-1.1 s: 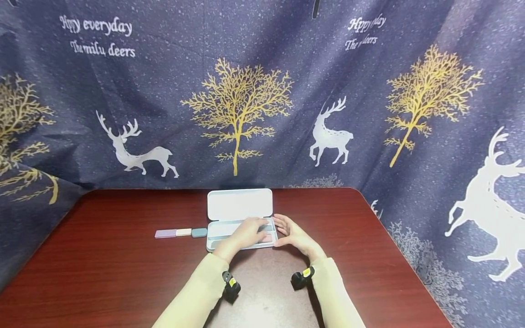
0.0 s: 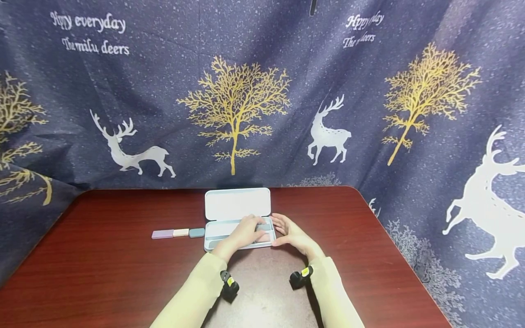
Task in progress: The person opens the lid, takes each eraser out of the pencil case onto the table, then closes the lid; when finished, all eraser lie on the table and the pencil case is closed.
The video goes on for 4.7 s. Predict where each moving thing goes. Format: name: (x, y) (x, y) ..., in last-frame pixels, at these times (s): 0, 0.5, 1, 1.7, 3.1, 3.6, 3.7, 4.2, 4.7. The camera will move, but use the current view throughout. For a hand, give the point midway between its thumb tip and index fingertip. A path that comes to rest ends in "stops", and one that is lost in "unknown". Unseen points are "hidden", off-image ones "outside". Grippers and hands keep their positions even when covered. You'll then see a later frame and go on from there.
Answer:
grey-green eraser: (262, 228) (262, 226) (261, 226) (259, 222) (160, 225) (141, 234) (140, 236) (144, 236) (145, 236)
left hand: (264, 228) (263, 226) (262, 227) (257, 221) (156, 225) (137, 232) (136, 234) (140, 234) (142, 232)

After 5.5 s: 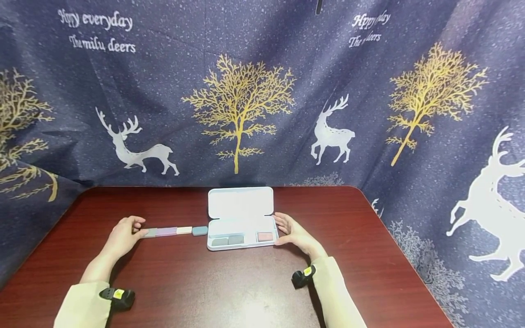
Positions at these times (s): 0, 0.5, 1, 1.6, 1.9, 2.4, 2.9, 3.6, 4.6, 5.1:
left hand: (143, 227) (164, 227) (199, 232) (216, 241) (219, 242) stops

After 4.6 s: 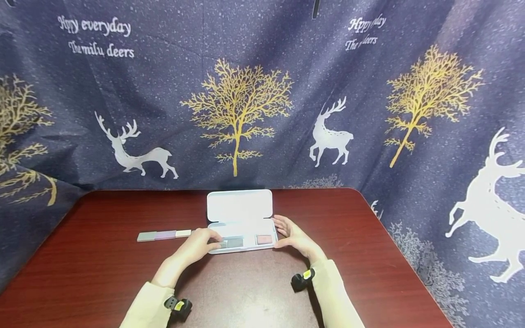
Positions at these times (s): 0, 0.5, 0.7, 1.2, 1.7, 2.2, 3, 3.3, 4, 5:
rounded grey-green eraser: (219, 243) (219, 244) (217, 241) (202, 237) (198, 245) stops
left hand: (220, 245) (220, 244) (218, 239) (203, 235) (198, 244) (199, 244) (199, 243) (206, 238) (231, 244) (234, 246)

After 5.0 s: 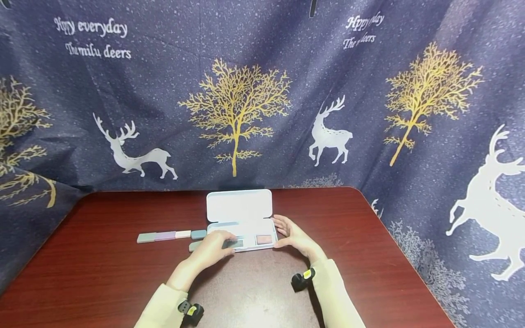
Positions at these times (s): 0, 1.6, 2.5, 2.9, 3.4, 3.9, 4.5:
grey-green eraser: (235, 243) (236, 243) (236, 244) (235, 244) (235, 243) (227, 239) (185, 240)
left hand: (234, 246) (236, 245) (237, 243) (236, 245) (235, 245) (227, 238) (185, 239)

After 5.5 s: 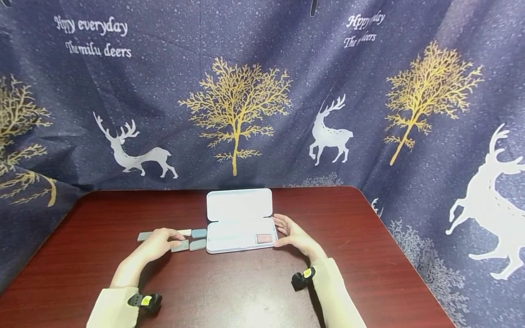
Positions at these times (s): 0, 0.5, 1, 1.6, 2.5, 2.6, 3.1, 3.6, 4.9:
left hand: (180, 244) (181, 242) (181, 242) (185, 238) (241, 236) (246, 238) (261, 241) (264, 241) (266, 243)

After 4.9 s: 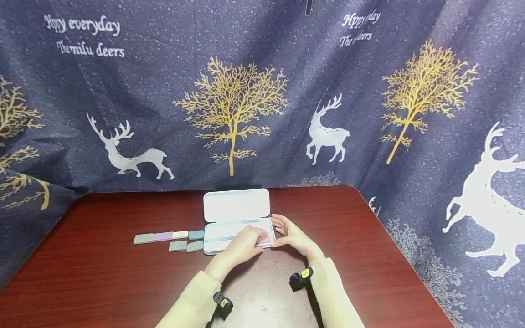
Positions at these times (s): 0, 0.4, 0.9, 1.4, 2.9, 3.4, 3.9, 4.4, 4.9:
pink eraser: (263, 239) (263, 239) (263, 239) (264, 239) (263, 238) (262, 237) (248, 234) (205, 229) (169, 233)
left hand: (263, 243) (263, 243) (264, 241) (265, 241) (266, 239) (266, 239) (250, 232) (207, 229) (171, 232)

